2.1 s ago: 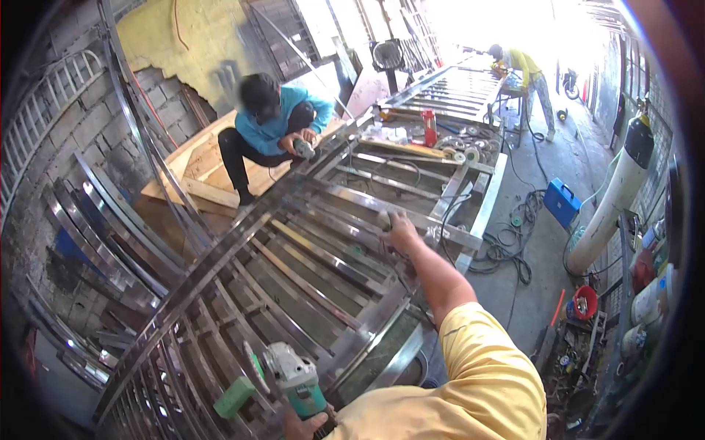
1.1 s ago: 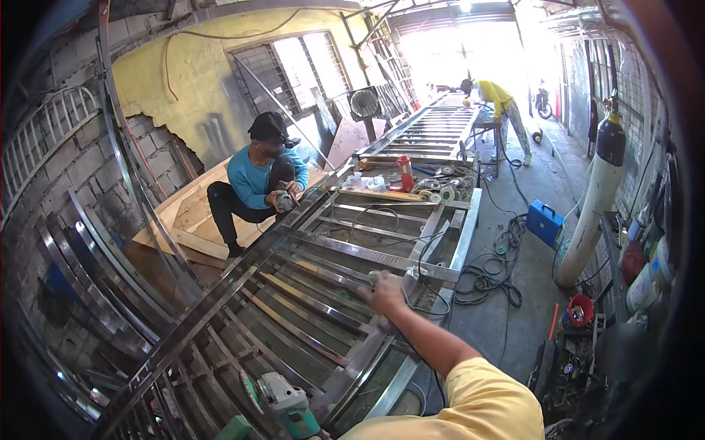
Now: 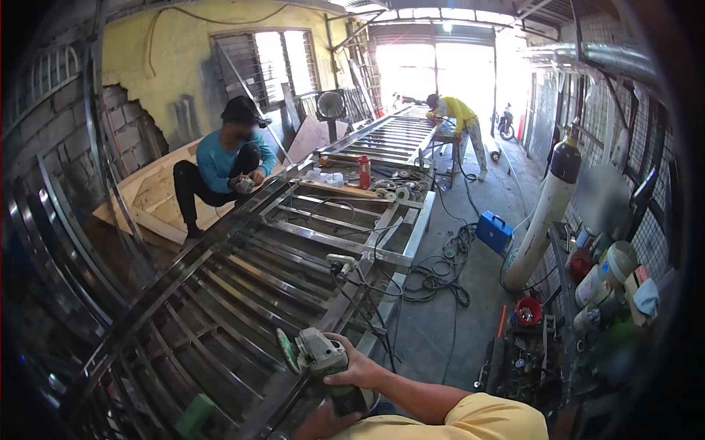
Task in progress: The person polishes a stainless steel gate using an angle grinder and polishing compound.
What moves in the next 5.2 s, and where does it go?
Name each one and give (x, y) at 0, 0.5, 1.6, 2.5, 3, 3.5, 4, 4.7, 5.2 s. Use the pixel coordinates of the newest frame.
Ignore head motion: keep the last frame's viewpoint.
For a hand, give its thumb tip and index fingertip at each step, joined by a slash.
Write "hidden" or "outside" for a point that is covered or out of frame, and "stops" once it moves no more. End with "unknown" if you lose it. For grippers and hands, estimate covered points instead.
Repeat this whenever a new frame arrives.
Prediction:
teal angle grinder with green polishing pad: (328, 365) (292, 414) (220, 409) (237, 406) (263, 412) (201, 404) (202, 407) (225, 412) (237, 409)
green polishing compound bar: (196, 416) (196, 416) (187, 417) (184, 398) (186, 393) (182, 399) stops
left hand: (360, 415)/(354, 395) outside/(239, 433) (152, 402)/(163, 390) (179, 402)/(166, 381) (199, 395)/(184, 375) outside/(201, 415) outside/(189, 417) outside/(207, 401) (216, 437)/(222, 395)
right hand: (323, 380)/(324, 335) (291, 431)/(291, 391) (215, 427)/(220, 382) (231, 421)/(237, 384) (259, 419)/(258, 397) (190, 414)/(213, 390) (194, 425)/(193, 413) (207, 417)/(209, 412) (219, 413)/(223, 409)

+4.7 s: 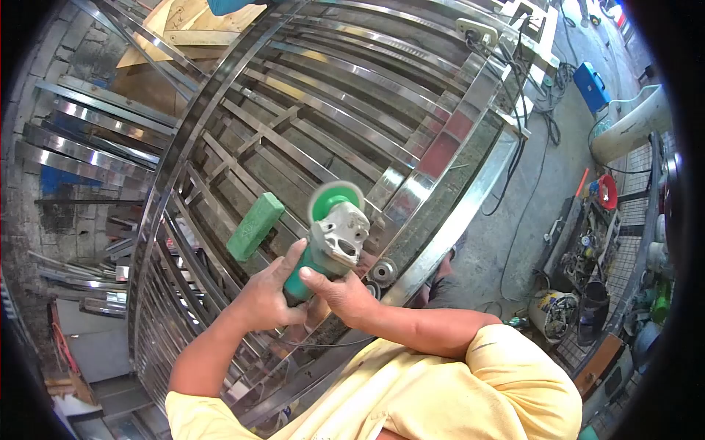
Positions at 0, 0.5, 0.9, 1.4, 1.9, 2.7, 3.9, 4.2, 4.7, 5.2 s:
teal angle grinder with green polishing pad: (329, 249) (346, 237) (343, 236) (327, 219) (339, 218) (321, 204) (359, 222) (336, 247) (384, 221) (454, 237)
left hand: (299, 311)/(301, 235) (312, 293)/(323, 217) (312, 294)/(316, 219) (306, 279)/(302, 208) (313, 274)/(313, 203) (305, 261)/(293, 193) (333, 282)/(331, 206) (318, 307)/(309, 236) (407, 298)/(356, 252) (461, 336)/(453, 267)
right hand: (304, 270)/(302, 252) (323, 254)/(321, 240) (315, 253)/(319, 239) (301, 238)/(305, 229) (308, 236)/(317, 223) (294, 222)/(301, 215) (331, 239)/(336, 230) (310, 268)/(313, 260) (359, 251)/(407, 185) (436, 253)/(466, 196)

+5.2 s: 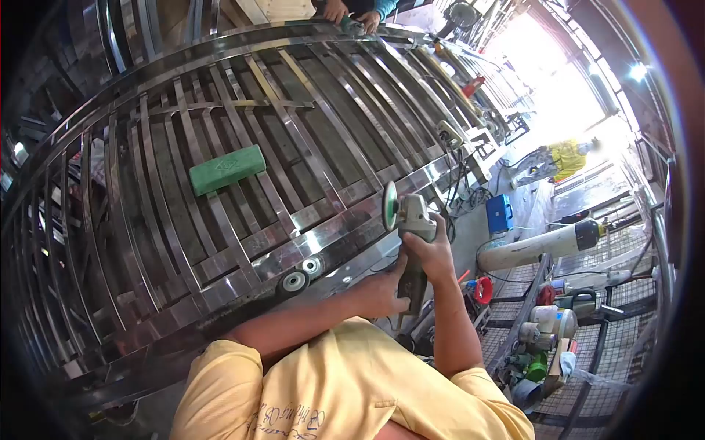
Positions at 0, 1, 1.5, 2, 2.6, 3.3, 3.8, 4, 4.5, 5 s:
teal angle grinder with green polishing pad: (415, 233) (395, 188) (377, 198) (330, 247) (354, 239) (350, 230) (437, 191) (371, 224) (442, 191) (368, 232)
left hand: (408, 308)/(402, 259) (202, 272)/(195, 258) (198, 273)/(192, 263) (200, 273)/(195, 265) (203, 275)/(199, 266) (204, 274)/(201, 266) (206, 274)/(202, 266) (205, 275)/(200, 268) (206, 275)/(201, 266) (194, 276)/(184, 266)
right hand: (404, 238)/(426, 213) (393, 208)/(401, 170) (384, 217)/(391, 182) (339, 275)/(348, 226) (352, 263)/(369, 221) (349, 254)/(365, 213) (424, 200)/(444, 181) (368, 247)/(386, 208) (428, 196)/(446, 184) (367, 256)/(381, 214)

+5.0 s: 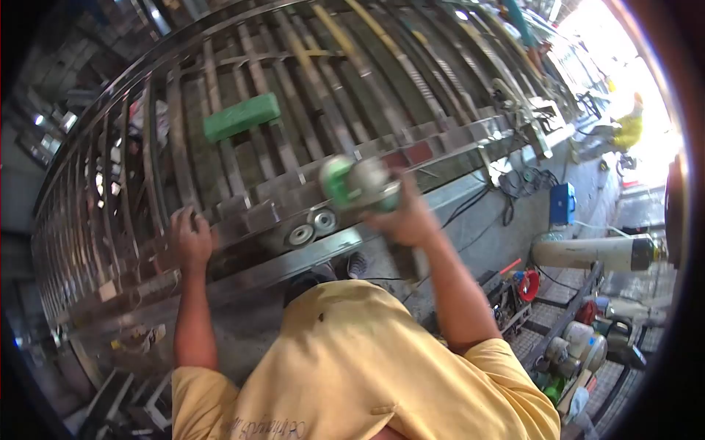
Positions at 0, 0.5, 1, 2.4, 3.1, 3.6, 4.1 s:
teal angle grinder with green polishing pad: (374, 189) (384, 171) (313, 179) (242, 214) (208, 246) (303, 215) (286, 226)
left hand: (196, 217)/(189, 208) (196, 220)/(191, 211) (153, 245)/(149, 236) (162, 246)/(158, 236) stops
right hand: (366, 217)/(395, 171) (389, 190)/(399, 148) (312, 207)/(327, 152) (250, 240)/(249, 190) (215, 276)/(223, 231) (278, 235)/(325, 195) (265, 249)/(312, 209)

